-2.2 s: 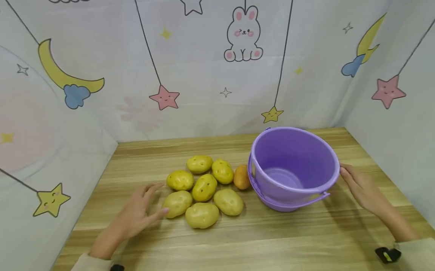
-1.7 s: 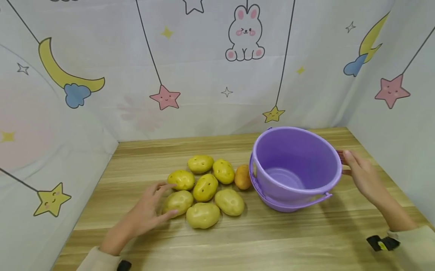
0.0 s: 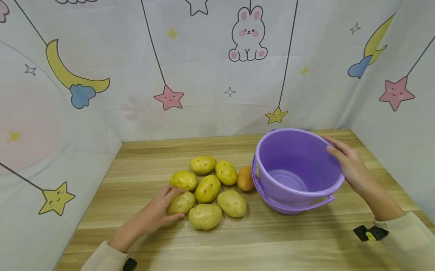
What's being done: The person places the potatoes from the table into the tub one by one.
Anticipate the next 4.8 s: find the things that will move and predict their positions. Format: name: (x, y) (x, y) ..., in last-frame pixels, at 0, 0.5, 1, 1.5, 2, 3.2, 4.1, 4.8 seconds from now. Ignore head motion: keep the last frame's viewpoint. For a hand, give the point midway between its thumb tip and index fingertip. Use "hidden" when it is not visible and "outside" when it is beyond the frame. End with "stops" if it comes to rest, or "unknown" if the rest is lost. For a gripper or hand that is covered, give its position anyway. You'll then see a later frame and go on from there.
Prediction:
pale yellow potato: (181, 203) (179, 201) (183, 195) (188, 189) (199, 184) (232, 165) (263, 152) (281, 157)
left hand: (182, 201) (181, 198) (185, 191) (190, 186) (201, 182) (234, 164) (262, 152) (280, 157)

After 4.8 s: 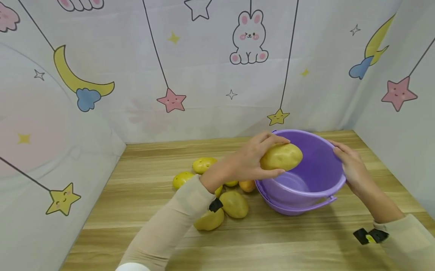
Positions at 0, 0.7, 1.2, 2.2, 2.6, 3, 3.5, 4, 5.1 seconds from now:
pale yellow potato: (281, 157) (289, 186) stops
left hand: (281, 157) (271, 156) (260, 156) (236, 157) (226, 160) (215, 164) (197, 171) (189, 176) (190, 181)

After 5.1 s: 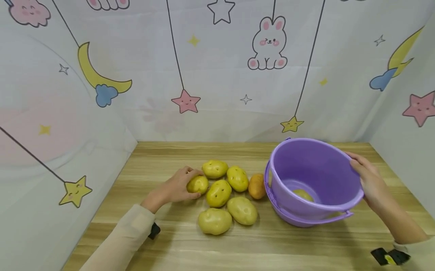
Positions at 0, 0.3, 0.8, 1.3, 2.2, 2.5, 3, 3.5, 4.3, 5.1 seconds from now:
bright yellow spotted potato: (197, 185) (197, 185) (195, 181) (199, 174) (231, 167) (245, 166) (266, 169) (285, 172) (301, 176) (291, 184)
left hand: (200, 183) (199, 183) (196, 178) (201, 170) (234, 165) (248, 164) (267, 167) (285, 169) (301, 174) (306, 170)

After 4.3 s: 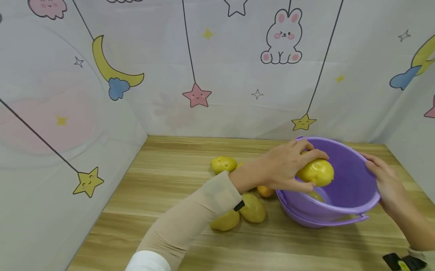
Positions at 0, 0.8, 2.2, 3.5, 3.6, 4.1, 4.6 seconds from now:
bright yellow spotted potato: (315, 172) (303, 181) stops
left hand: (314, 171) (320, 167) (267, 159) (238, 199) (237, 199) (233, 204) (232, 208)

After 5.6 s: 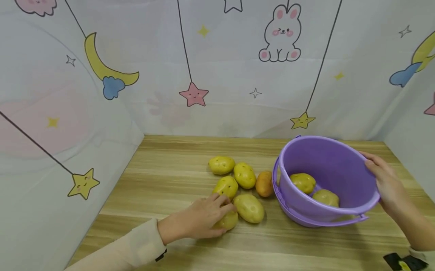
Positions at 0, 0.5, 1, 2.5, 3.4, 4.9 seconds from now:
large pale yellow potato: (224, 218) (224, 219) (224, 221) (238, 202) (260, 181) (311, 175)
left hand: (228, 218) (227, 221) (225, 224) (239, 202) (260, 181) (309, 177)

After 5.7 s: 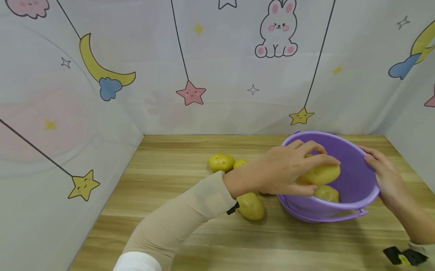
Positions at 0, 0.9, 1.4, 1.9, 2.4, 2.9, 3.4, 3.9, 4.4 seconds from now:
large pale yellow potato: (319, 172) (322, 175) (302, 184) stops
left hand: (320, 174) (322, 177) (319, 174) (308, 169) (288, 163) (274, 161) (257, 163) (242, 170) (235, 176)

